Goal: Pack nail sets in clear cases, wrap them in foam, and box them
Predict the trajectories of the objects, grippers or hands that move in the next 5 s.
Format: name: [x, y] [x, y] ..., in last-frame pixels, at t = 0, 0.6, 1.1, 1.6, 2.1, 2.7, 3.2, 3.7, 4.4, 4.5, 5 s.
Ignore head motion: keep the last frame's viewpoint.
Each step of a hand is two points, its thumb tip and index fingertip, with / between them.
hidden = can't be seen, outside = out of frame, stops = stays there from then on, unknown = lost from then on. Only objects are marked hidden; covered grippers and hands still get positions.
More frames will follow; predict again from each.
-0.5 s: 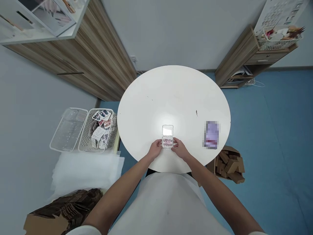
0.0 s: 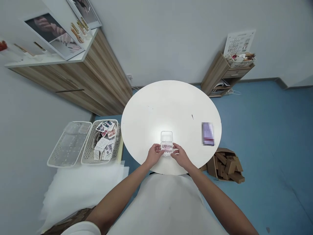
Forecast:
clear plastic case with pink nail set: [167, 146] [163, 158] [163, 161] [164, 161] [161, 160] [159, 159] [157, 164] [154, 163] [160, 158] stops
left hand: [164, 151]/[160, 147] [158, 159]/[157, 159] [155, 163]/[156, 160] [156, 160]/[156, 158] [154, 160]/[155, 157] [152, 159]/[152, 157] [148, 164]/[151, 159] [146, 169]/[147, 159] [153, 166]/[152, 153] [154, 165]/[153, 153] [155, 166]/[154, 151]
right hand: [172, 154]/[172, 144] [169, 157]/[171, 154] [171, 154]/[169, 148] [181, 154]/[171, 148] [169, 156]/[169, 148] [166, 163]/[167, 151] [160, 179]/[168, 154] [157, 180]/[166, 153] [162, 166]/[169, 149] stops

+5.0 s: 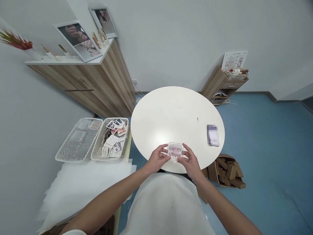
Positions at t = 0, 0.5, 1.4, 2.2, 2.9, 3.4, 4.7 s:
clear plastic case with pink nail set: [175, 151] [171, 146] [152, 141] [139, 133] stops
left hand: [171, 157]/[168, 145] [167, 152]/[164, 138] [151, 149]/[145, 138] [138, 140]/[135, 132] [138, 139]/[134, 131] [139, 141]/[132, 132] [115, 214]/[108, 203]
right hand: [179, 157]/[183, 144] [175, 155]/[178, 138] [157, 146]/[155, 134] [143, 138]/[144, 128] [143, 137]/[144, 127] [142, 142]/[147, 128] [135, 193]/[128, 181]

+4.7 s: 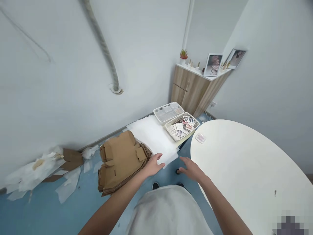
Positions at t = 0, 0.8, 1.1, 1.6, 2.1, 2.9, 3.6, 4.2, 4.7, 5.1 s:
white foam wrapping sheet: [153, 138] [153, 138] [153, 138] [149, 135] [150, 135] [181, 150] [228, 188] [227, 179] [231, 181] [231, 178]
left hand: [164, 164]/[163, 155] [157, 140]/[149, 137] [159, 136]/[154, 138] [156, 137]/[156, 139] [152, 137]/[153, 141] [167, 151]/[164, 148] [219, 171]/[217, 161] [218, 177]/[221, 166] [220, 181]/[224, 172] [219, 184]/[222, 174]
right hand: [181, 169]/[179, 158] [163, 152]/[163, 144] [160, 143]/[162, 137] [155, 148]/[153, 140] [157, 137]/[159, 133] [193, 148]/[188, 140] [257, 214]/[261, 202] [241, 207]/[242, 195] [243, 207]/[244, 199] [240, 205]/[241, 198]

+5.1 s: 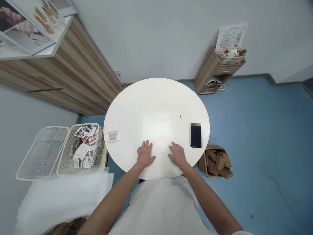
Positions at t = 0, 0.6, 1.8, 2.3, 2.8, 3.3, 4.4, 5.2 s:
clear plastic case with pink nail set: [113, 136] [113, 136] [111, 137] [121, 138] [151, 143] [158, 147] [156, 152] [156, 152]
left hand: [154, 156]/[152, 144] [154, 153]/[151, 144] [101, 141]/[106, 138] [109, 142]/[117, 138] [142, 147]/[146, 142] [151, 150]/[156, 146] [147, 171]/[150, 164] [144, 161]/[145, 163]
right hand: [171, 154]/[170, 147] [181, 142]/[184, 139] [104, 152]/[115, 139] [117, 155]/[126, 141] [149, 162]/[154, 147] [159, 165]/[161, 150] [160, 162]/[160, 164] [168, 160]/[167, 159]

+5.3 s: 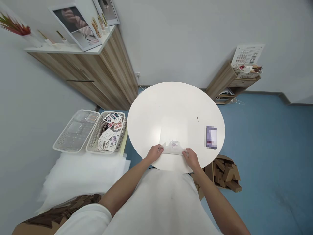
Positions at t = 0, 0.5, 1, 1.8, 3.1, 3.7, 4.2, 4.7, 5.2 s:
white foam wrapping sheet: [174, 134] [173, 134] [173, 135] [170, 142] [171, 138] [169, 139] [170, 140] [170, 139] [168, 140]
left hand: [162, 149]/[161, 152] [162, 147]/[161, 147] [163, 147]/[165, 140] [168, 161]/[170, 153] [162, 140]/[160, 143] [156, 144]/[156, 142] [166, 153]/[169, 144] [167, 147]/[167, 145] [159, 140]/[156, 144]
right hand: [184, 152]/[182, 152] [182, 150]/[182, 150] [182, 152]/[176, 149] [172, 161]/[173, 156] [181, 143]/[179, 142] [182, 142]/[182, 138] [174, 154]/[172, 148] [174, 148]/[174, 146] [177, 140]/[176, 142]

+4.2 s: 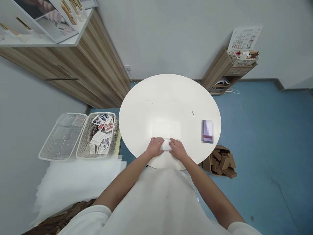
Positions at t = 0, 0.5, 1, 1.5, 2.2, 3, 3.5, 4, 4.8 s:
white foam wrapping sheet: [166, 138] [166, 137] [164, 138] [164, 138] [166, 143] [163, 145] [161, 145] [167, 145] [171, 138]
left hand: [163, 152]/[165, 143] [163, 146]/[163, 143] [155, 139]/[152, 143] [163, 146]/[168, 140] [164, 154]/[169, 147] [161, 158]/[161, 147] [157, 155]/[153, 149] [166, 153]/[167, 152] [173, 154]/[175, 147]
right hand: [171, 152]/[169, 146] [171, 147]/[170, 144] [173, 138]/[172, 139] [175, 138]/[174, 135] [176, 146]/[177, 146] [169, 155]/[169, 146] [169, 155]/[169, 146] [168, 154]/[169, 146] [174, 142]/[173, 138]

